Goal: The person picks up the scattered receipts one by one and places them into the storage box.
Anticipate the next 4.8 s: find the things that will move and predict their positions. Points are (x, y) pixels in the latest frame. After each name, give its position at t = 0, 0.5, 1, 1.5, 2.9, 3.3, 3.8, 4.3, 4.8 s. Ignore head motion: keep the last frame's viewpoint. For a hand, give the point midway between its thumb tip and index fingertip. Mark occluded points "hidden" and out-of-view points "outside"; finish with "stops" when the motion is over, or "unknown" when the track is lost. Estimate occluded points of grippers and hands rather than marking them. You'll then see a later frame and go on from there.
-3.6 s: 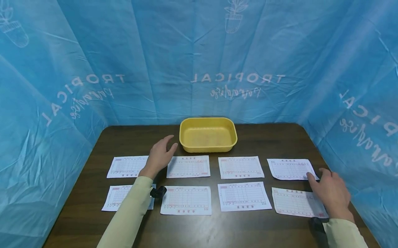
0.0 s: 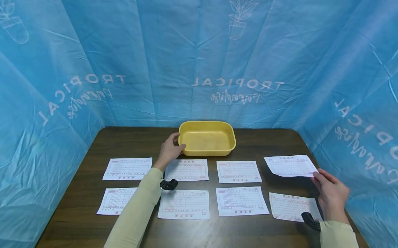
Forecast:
white paper receipt with red print: (290, 166) (287, 160) (278, 154) (269, 150) (237, 135) (230, 133) (223, 131) (219, 132) (212, 132)
right hand: (317, 169) (314, 163) (305, 157) (296, 152) (260, 136) (252, 135) (245, 131) (239, 131) (232, 131)

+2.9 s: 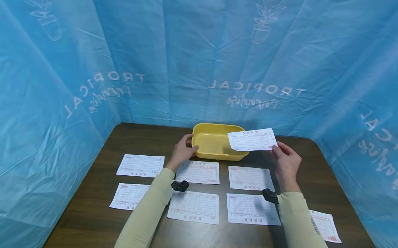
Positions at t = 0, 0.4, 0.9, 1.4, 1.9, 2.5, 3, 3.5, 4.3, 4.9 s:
white paper receipt with red print: (252, 140) (245, 138) (238, 135) (234, 135) (226, 136) (223, 138) (222, 141) (221, 143) stops
right hand: (277, 143) (269, 141) (261, 137) (255, 137) (248, 136) (242, 138) (241, 138) (244, 135) (265, 139) (275, 147)

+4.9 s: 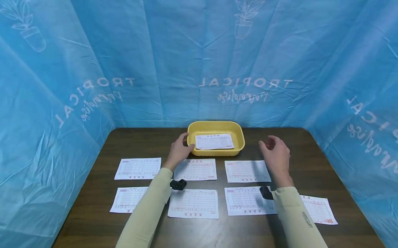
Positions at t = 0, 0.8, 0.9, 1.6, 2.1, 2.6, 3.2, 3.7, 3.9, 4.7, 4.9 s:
right hand: (267, 140) (289, 157) (290, 159) (305, 172) (320, 183) (329, 194) (330, 204) (326, 205) (325, 206) (329, 207) (334, 209)

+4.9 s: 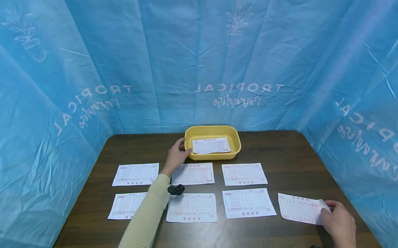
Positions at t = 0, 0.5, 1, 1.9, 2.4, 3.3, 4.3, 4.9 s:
white paper receipt with red print: (303, 209) (308, 203) (308, 194) (295, 185) (284, 180) (270, 169) (253, 157) (247, 153)
right hand: (329, 208) (337, 205) (339, 198) (329, 188) (317, 181) (301, 168) (282, 153) (274, 148)

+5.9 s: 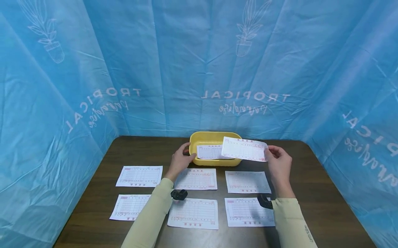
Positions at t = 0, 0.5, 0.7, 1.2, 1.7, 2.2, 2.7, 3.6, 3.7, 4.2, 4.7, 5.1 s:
white paper receipt with red print: (244, 149) (244, 146) (242, 146) (239, 147) (235, 146) (230, 146) (226, 146) (216, 147) (216, 147) (213, 151) stops
right hand: (269, 148) (267, 144) (266, 143) (262, 144) (257, 143) (251, 142) (246, 142) (234, 141) (233, 141) (230, 142) stops

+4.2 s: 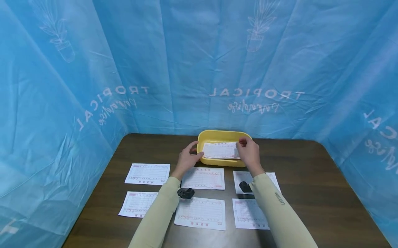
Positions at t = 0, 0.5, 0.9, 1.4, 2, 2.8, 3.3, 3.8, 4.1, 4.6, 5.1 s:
white paper receipt with red print: (244, 179) (244, 179) (244, 179) (244, 179) (244, 179) (244, 179) (244, 179) (244, 179) (267, 188) (265, 192) (264, 192)
right hand: (239, 141) (239, 142) (238, 143) (246, 145) (259, 153) (272, 169) (276, 174) (275, 180) stops

